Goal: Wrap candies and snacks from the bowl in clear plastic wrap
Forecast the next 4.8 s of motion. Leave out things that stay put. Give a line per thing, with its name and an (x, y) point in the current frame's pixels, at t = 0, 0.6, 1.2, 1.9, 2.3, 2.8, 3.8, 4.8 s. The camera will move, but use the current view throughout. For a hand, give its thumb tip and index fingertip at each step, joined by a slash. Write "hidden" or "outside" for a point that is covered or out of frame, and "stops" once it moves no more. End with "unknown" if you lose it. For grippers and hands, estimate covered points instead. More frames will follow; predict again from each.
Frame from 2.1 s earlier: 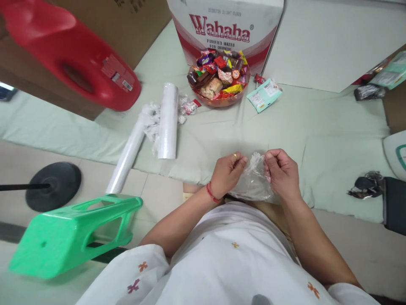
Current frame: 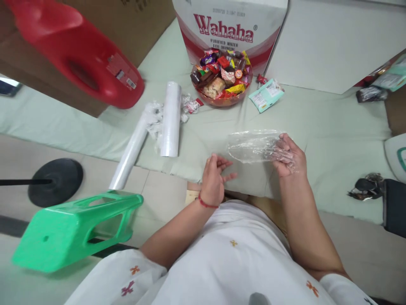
clear plastic wrap sheet: (260, 147) (258, 149) (263, 147) (259, 149) (262, 149) (265, 149) (268, 147) (272, 157)
left hand: (215, 150)/(223, 158) (246, 160)/(239, 168) (234, 173)/(231, 177) (232, 171)/(234, 174) (226, 168)/(222, 176) (230, 167)/(225, 176) (239, 145)/(236, 155) (248, 145)/(242, 160)
right hand: (281, 132)/(282, 138) (283, 143)/(284, 146) (288, 139)/(288, 143) (284, 143)/(282, 145) (288, 142)/(287, 146) (291, 144)/(291, 147) (287, 144)/(288, 148) (302, 149)/(300, 155)

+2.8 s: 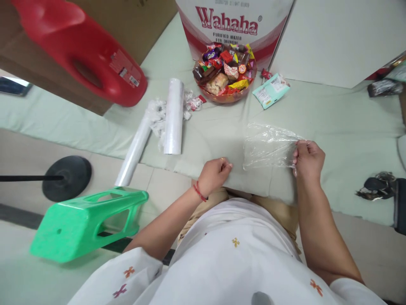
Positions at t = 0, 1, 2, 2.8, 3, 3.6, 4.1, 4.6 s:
clear plastic wrap sheet: (270, 147) (273, 145) (277, 155) (254, 145) (252, 142) (251, 146) (250, 143) (248, 141)
left hand: (233, 164)/(229, 174) (243, 142)/(240, 153) (253, 142)/(246, 157) (247, 137)/(246, 138) (247, 143)/(246, 135) (249, 154)/(244, 134) (252, 158)/(245, 133) (233, 144)/(232, 131)
right hand: (298, 141)/(297, 144) (293, 142)/(294, 146) (309, 147)/(307, 153) (269, 133)/(271, 142) (272, 142)/(272, 141) (280, 163)/(281, 163) (273, 135)/(279, 137) (253, 87)/(252, 85)

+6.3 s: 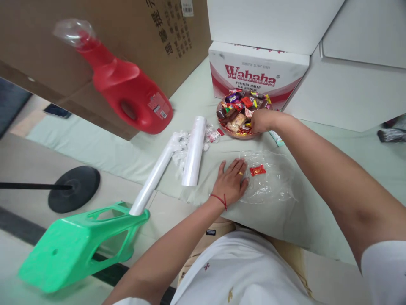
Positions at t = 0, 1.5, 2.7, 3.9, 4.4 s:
clear plastic wrap sheet: (264, 178) (264, 178) (264, 178) (261, 172) (255, 178)
red and white patterned candy: (248, 113) hidden (260, 169) (243, 174) (243, 174)
left hand: (247, 179)/(248, 164) (249, 178)/(250, 162) (247, 177)/(248, 161) (234, 164)/(231, 166) (224, 190)/(231, 182)
right hand: (251, 135)/(253, 131) (243, 114)/(250, 113) (262, 166)/(262, 164) (249, 208)/(249, 203) (262, 214)/(260, 211)

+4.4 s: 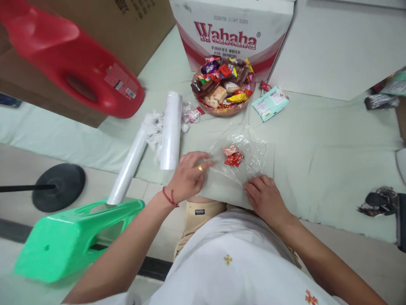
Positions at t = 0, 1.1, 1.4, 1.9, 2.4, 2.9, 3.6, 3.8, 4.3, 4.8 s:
clear plastic wrap sheet: (239, 156) (239, 153) (240, 157) (237, 163) (238, 164) (237, 165) (229, 161) (227, 161) (220, 159) (225, 161)
left hand: (205, 171)/(212, 162) (209, 169)/(214, 169) (216, 168)/(219, 164) (215, 168)/(213, 164) (212, 167)/(211, 168) (212, 167)/(212, 170) (198, 168)/(199, 173) (195, 171)/(196, 174) (190, 175)/(190, 179) (190, 178)/(188, 180)
right hand: (247, 191)/(245, 189) (234, 188)/(235, 174) (253, 179)/(248, 177) (245, 155)/(237, 148) (237, 138)/(233, 138) (233, 138)/(234, 143) (214, 131)/(215, 132) (210, 131)/(212, 132) (226, 164)/(227, 163) (245, 192)/(242, 193)

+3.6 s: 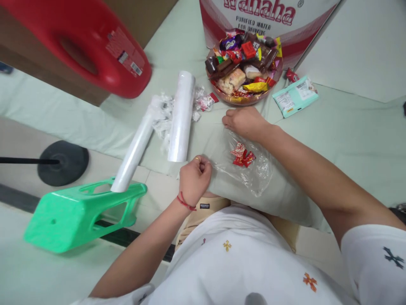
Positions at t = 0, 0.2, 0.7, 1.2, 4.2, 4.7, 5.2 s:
clear plastic wrap sheet: (242, 159) (240, 158) (233, 157) (239, 160) (241, 160) (242, 159) (245, 158)
left hand: (208, 163)/(208, 168) (204, 166)/(204, 169) (199, 170)/(198, 174) (199, 173)/(196, 174) (199, 205)/(208, 210) (211, 188)/(213, 186) (216, 167)/(221, 159)
right hand: (228, 123)/(228, 125) (223, 123)/(225, 124) (243, 164)/(242, 163) (257, 195)/(254, 195) (250, 197)/(239, 179) (261, 196)/(254, 194) (269, 184)/(266, 183)

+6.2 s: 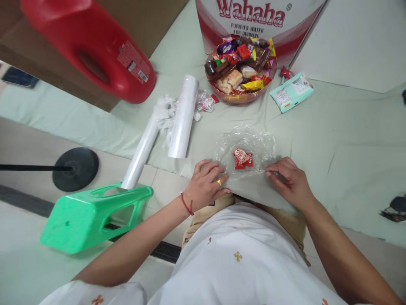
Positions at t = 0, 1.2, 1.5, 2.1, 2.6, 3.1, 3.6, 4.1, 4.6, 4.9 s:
red and white patterned candy: (241, 156) (241, 156) (241, 156) (240, 159) (239, 162) (240, 165) (240, 159) (241, 167) (241, 164) (234, 155)
left hand: (229, 189)/(228, 181) (227, 152)/(223, 157) (227, 152)/(235, 143) (231, 158)/(243, 155) (232, 161)/(243, 156) (242, 167)/(244, 162) (242, 153)/(242, 155) (250, 175)/(245, 169) (231, 175)/(229, 178) (221, 161)/(222, 170)
right hand: (268, 173)/(265, 174) (263, 152)/(270, 157) (272, 146)/(273, 149) (245, 142)/(239, 140) (247, 152)/(242, 147) (251, 169)/(248, 169) (252, 172)/(246, 171) (253, 172)/(248, 169) (252, 164)/(248, 165) (253, 164)/(252, 165)

